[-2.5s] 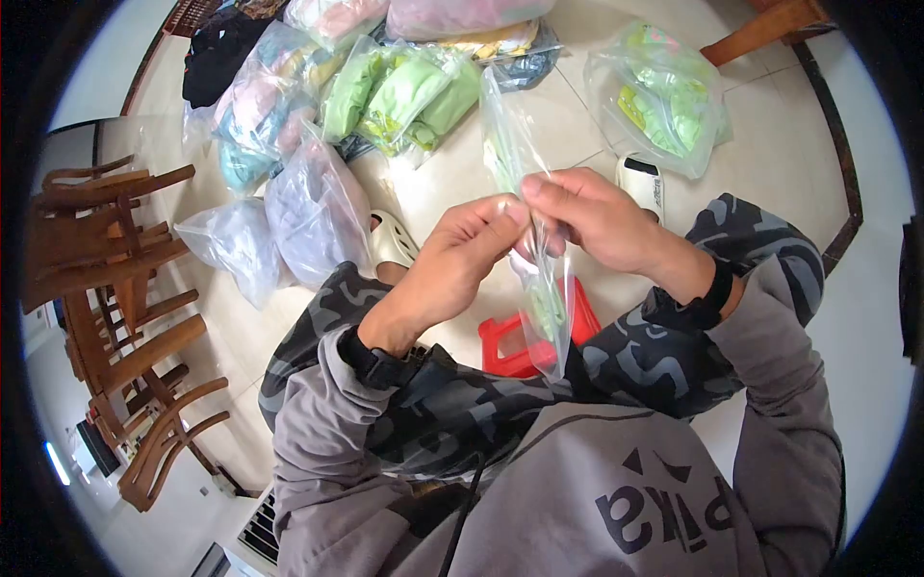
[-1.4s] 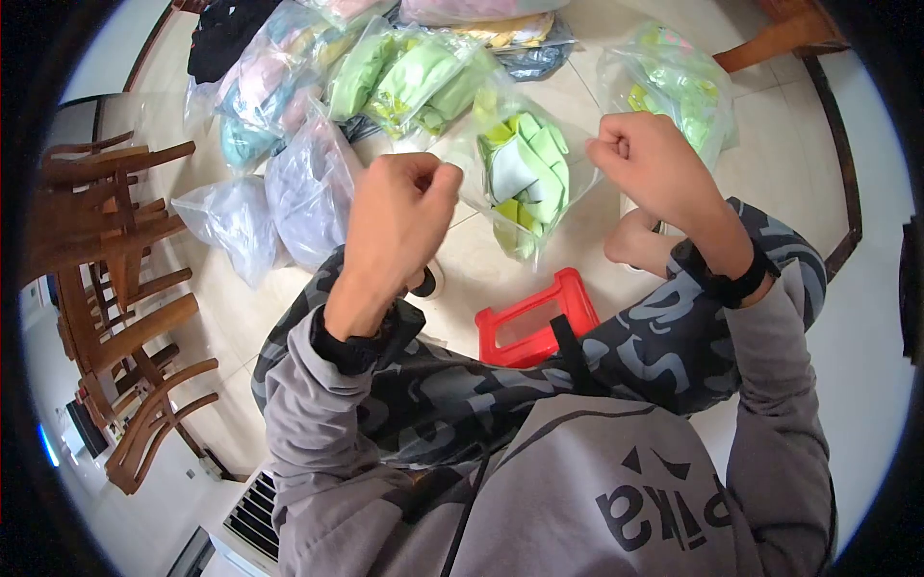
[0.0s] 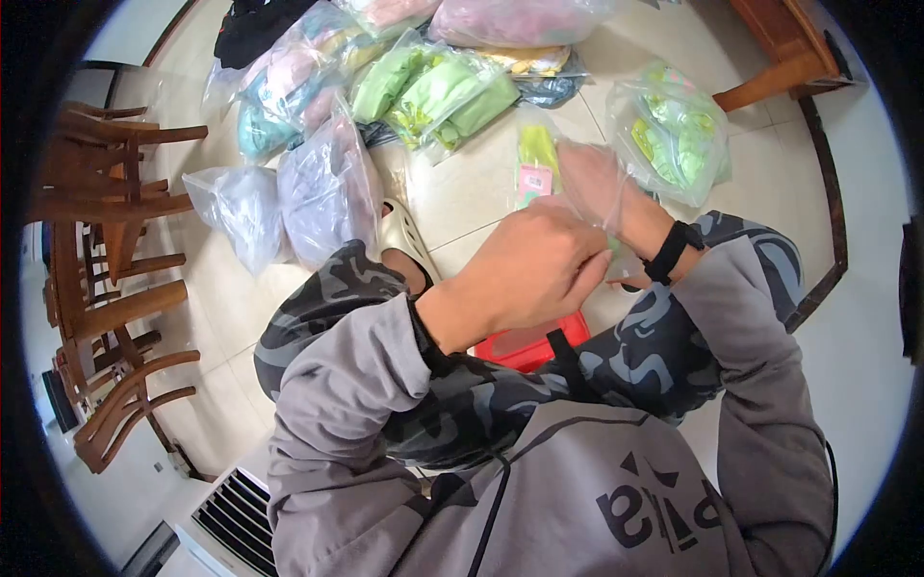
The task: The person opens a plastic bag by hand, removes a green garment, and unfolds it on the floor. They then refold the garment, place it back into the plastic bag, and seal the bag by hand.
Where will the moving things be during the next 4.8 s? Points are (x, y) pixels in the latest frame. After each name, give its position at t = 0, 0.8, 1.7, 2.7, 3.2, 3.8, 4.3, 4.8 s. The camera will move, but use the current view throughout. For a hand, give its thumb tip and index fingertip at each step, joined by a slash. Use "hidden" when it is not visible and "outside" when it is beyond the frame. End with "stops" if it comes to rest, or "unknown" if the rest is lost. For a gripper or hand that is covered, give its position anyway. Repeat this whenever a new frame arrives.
clear plastic zip bag: (566, 188) (556, 242) (513, 249) (519, 276) (519, 276) (519, 276) hidden hidden
light green garment with yellow sleeves: (546, 173) (548, 216) (619, 181) (537, 179) (527, 151) (472, 94) (518, 208) (518, 212)
left hand: (598, 263)/(581, 260) (499, 177)/(487, 159) (465, 227)/(449, 233) (453, 160)/(470, 159) (429, 127)/(434, 122) (359, 90)/(368, 77) (462, 259)/(456, 264) (447, 252)/(443, 260)
right hand: (542, 199)/(559, 156) (540, 202)/(527, 179) (626, 147)/(618, 130) (610, 148)/(609, 154) (614, 114)/(607, 114) (596, 56)/(592, 61) (578, 251)/(577, 254) (575, 254)/(581, 264)

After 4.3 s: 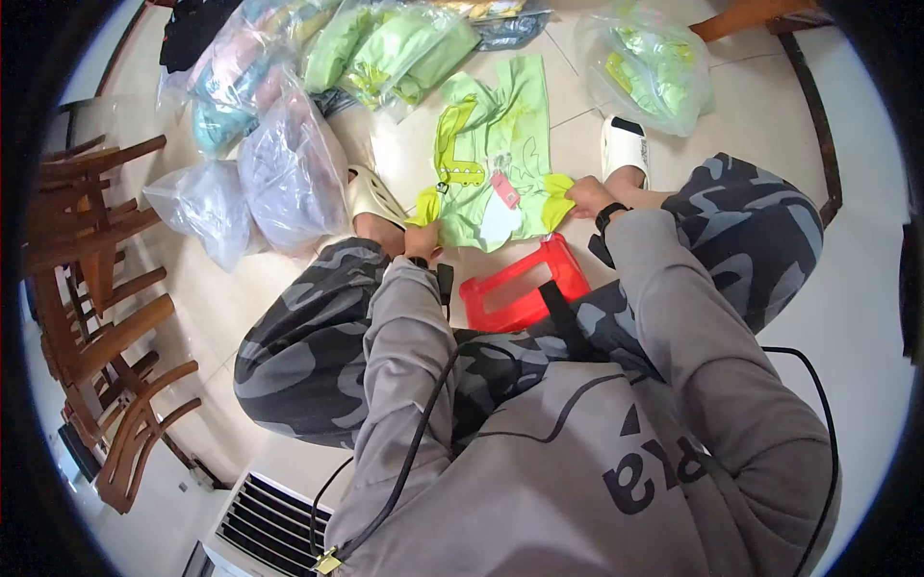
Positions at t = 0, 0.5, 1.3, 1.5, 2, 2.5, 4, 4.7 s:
left hand: (440, 217)/(435, 224) (425, 212)/(422, 221) (410, 224)/(409, 230) (412, 220)/(412, 230) (408, 215)/(406, 225) (409, 215)/(408, 227) (476, 208)/(471, 197) (489, 196)/(482, 196)
right hand: (564, 194)/(564, 197) (561, 198)/(570, 208) (576, 185)/(577, 189) (563, 180)/(566, 188) (558, 198)/(555, 193) (561, 196)/(562, 203) (516, 198)/(520, 188) (503, 188)/(500, 183)

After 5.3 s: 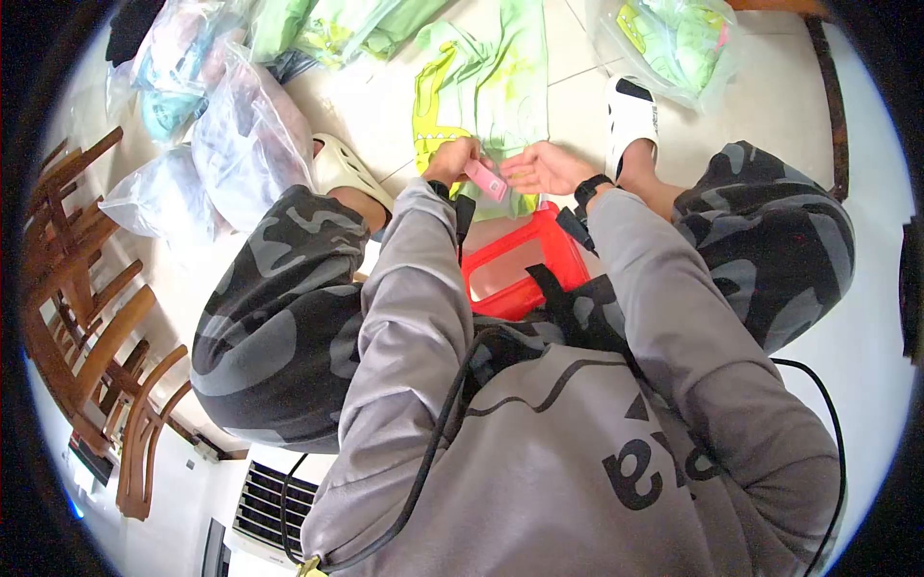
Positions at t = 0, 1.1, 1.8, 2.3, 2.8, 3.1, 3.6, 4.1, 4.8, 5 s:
left hand: (477, 148)/(481, 155) (461, 148)/(481, 123) (457, 152)/(480, 122) (456, 153)/(480, 122) (461, 145)/(476, 116) (450, 161)/(451, 135) (458, 187)/(453, 157) (447, 182)/(427, 151) (440, 181)/(406, 177) (453, 169)/(427, 158)
right hand: (508, 160)/(499, 169) (516, 205)/(526, 211) (514, 253)/(523, 247) (515, 258)/(522, 252) (504, 243)/(510, 241) (497, 181)/(504, 189) (495, 138)/(492, 141) (492, 144)/(490, 142) (547, 147)/(559, 159) (529, 160)/(541, 165)

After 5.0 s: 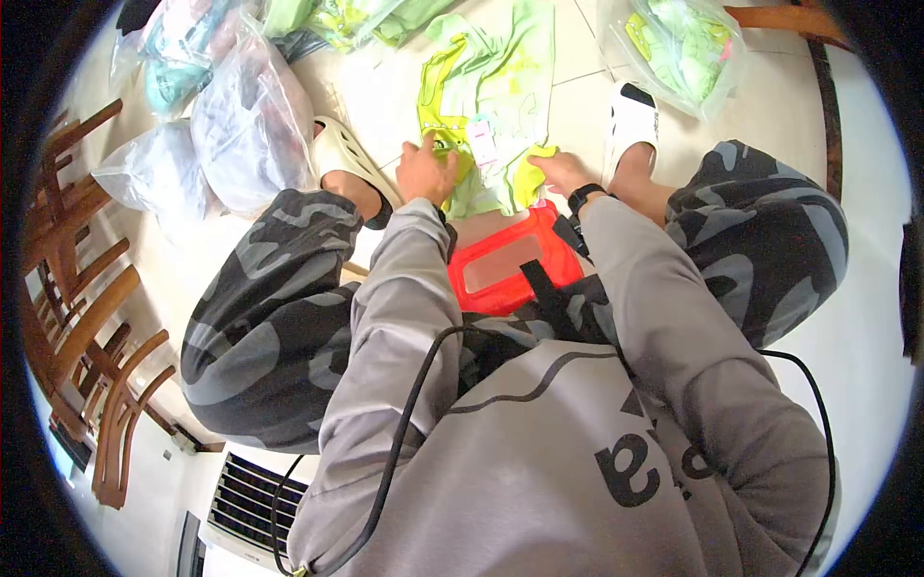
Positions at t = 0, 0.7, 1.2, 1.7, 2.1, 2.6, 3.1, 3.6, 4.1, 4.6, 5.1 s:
light green garment with yellow sleeves: (487, 110) (488, 110) (490, 104) (487, 110) (486, 107) (489, 97) (490, 96) (490, 88) (493, 89) (492, 93) (493, 108)
left hand: (455, 160)/(429, 147) (430, 166)/(399, 155) (465, 147)/(455, 145) (454, 197)/(430, 199) (441, 190)/(437, 198) (452, 191)/(451, 190) (450, 182)/(452, 183) (439, 158)/(435, 160) (437, 135)/(429, 151) (438, 142)/(433, 147) (441, 157)/(436, 168)
right hand: (530, 157)/(541, 163) (553, 162)/(556, 161) (514, 164)/(519, 170) (515, 189)/(525, 195) (521, 186)/(521, 188) (531, 165)/(524, 143) (529, 168)/(519, 156) (529, 141)/(533, 139) (537, 117)/(543, 121) (542, 117)/(545, 122) (545, 136)/(555, 146)

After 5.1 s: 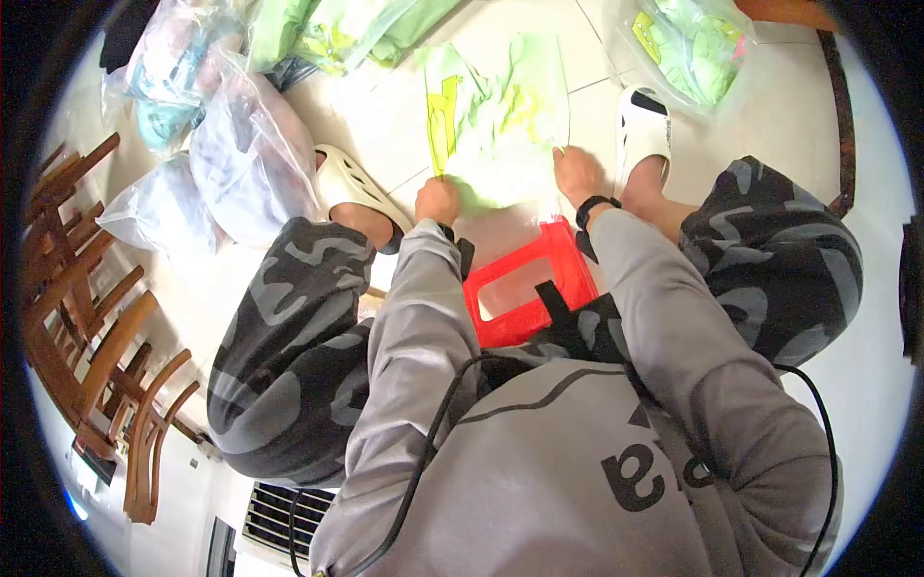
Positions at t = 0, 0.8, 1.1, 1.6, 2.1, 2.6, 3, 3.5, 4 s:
light green garment with yellow sleeves: (498, 124) (500, 122) (502, 124) (502, 128) (505, 152) (506, 149) (515, 148) (520, 148) (506, 151)
left hand: (448, 179)/(445, 189) (435, 88)/(405, 72) (438, 74)/(416, 73) (433, 84)/(427, 81) (451, 164)/(454, 143) (459, 126)/(453, 102) (485, 106)/(478, 82) (489, 102)/(474, 58) (445, 127)/(444, 115)
right hand: (554, 151)/(564, 160) (545, 56)/(551, 32) (543, 51)/(548, 39) (556, 61)/(547, 55) (556, 139)/(541, 119) (546, 102)/(541, 86) (549, 105)/(551, 95) stops

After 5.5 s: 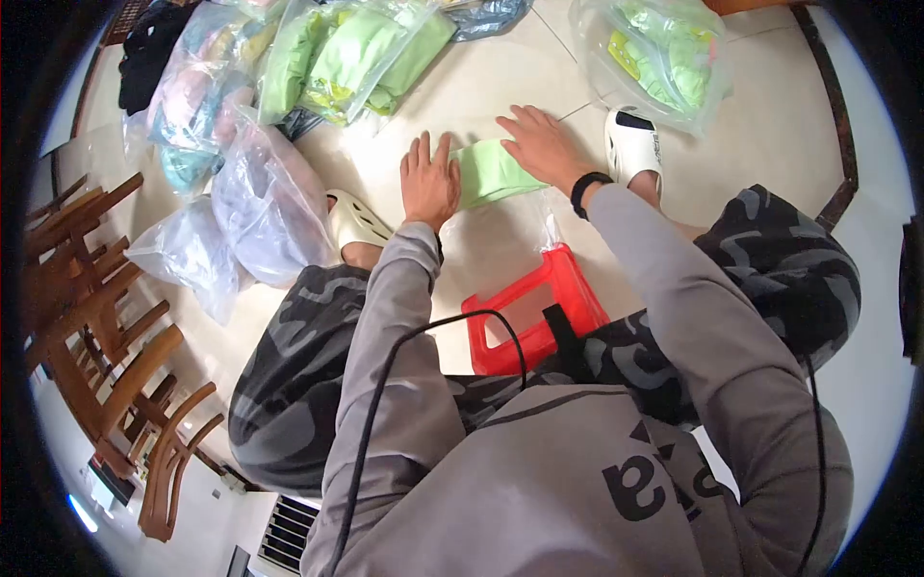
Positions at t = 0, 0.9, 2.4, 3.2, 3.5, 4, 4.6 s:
light green garment with yellow sleeves: (491, 172) (483, 179) (477, 180) (522, 151) (522, 255) (537, 206) (527, 257)
left hand: (456, 163)/(444, 136) (483, 199)/(462, 167) (460, 181)/(474, 175) (471, 154)/(421, 66) (434, 232)/(419, 175) (466, 208)/(415, 133) (516, 243)/(494, 170)
right hand: (507, 145)/(502, 120) (495, 195)/(487, 154) (479, 181)/(477, 170) (588, 131)/(542, 120) (569, 217)/(534, 188) (607, 168)/(561, 172) (561, 289)/(527, 184)

